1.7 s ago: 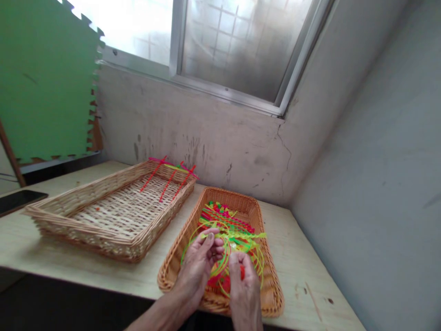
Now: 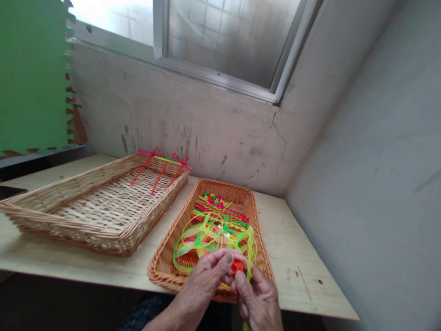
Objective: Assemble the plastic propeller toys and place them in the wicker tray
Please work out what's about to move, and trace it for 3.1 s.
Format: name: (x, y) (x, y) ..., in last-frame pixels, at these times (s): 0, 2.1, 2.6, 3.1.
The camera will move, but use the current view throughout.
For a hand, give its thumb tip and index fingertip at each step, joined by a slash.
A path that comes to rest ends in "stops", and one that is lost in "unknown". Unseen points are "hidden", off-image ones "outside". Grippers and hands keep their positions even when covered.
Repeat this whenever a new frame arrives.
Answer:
yellow twisted plastic stick: hidden (236, 274) (214, 284) hidden
orange plastic slider: (237, 268) (235, 284) hidden hidden
left hand: (235, 253)/(243, 260) (245, 253)/(241, 258) (220, 219)/(219, 225) (221, 224)/(222, 224)

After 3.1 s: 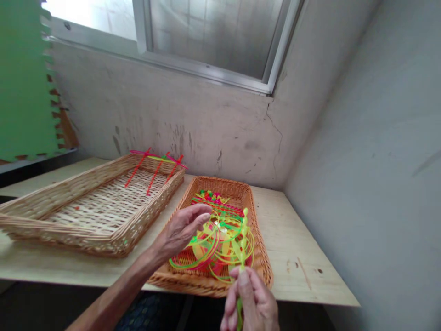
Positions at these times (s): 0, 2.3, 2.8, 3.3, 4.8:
yellow ring propeller: (203, 241) (220, 223) (225, 228) (247, 223) (216, 164)
left hand: (213, 219)/(216, 220) (218, 230)/(218, 228) (220, 239)/(222, 239) (243, 209)/(246, 206) (219, 151)/(217, 153)

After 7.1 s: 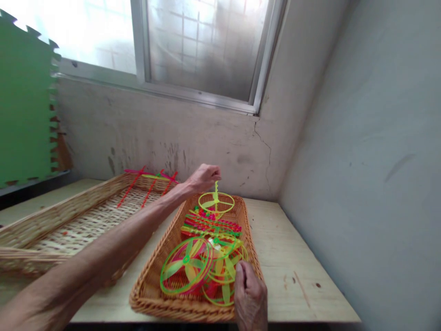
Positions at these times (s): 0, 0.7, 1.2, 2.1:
yellow twisted plastic stick: (216, 197) (229, 201) (236, 206) (228, 277)
orange plastic slider: (216, 212) (231, 224) (239, 231) (236, 221)
yellow ring propeller: (216, 202) (231, 219) (239, 232) (236, 222)
left hand: (219, 175)/(217, 177) (228, 174)/(225, 175) (235, 173)/(231, 174) (219, 246)/(222, 256)
right hand: (241, 266)/(235, 265) (266, 242)/(262, 239) (281, 250)/(277, 246) (233, 232)/(228, 245)

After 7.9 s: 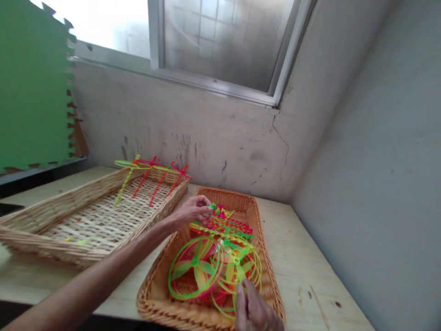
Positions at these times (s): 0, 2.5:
left hand: (215, 208)/(210, 208) (198, 206)/(198, 204)
right hand: (247, 288)/(244, 278) (227, 215)/(230, 217)

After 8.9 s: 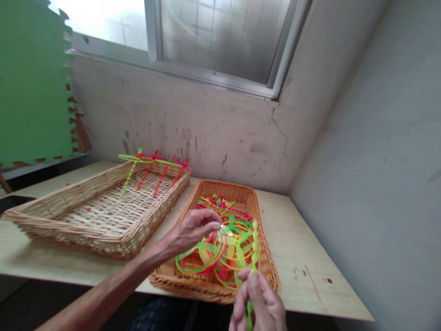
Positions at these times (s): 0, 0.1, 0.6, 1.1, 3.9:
yellow twisted plastic stick: (253, 267) (258, 272) (265, 266) (265, 265) hidden
green ring propeller: (198, 248) (204, 240) (206, 240) (221, 224) (229, 226)
left hand: (223, 231)/(223, 235) (212, 256)/(211, 257) (204, 258)/(205, 263) (213, 232)/(208, 235) (223, 237)/(215, 251)
right hand: (255, 267)/(241, 274) (257, 259)/(248, 271) (262, 257)/(254, 274) (257, 257)/(255, 255) unknown

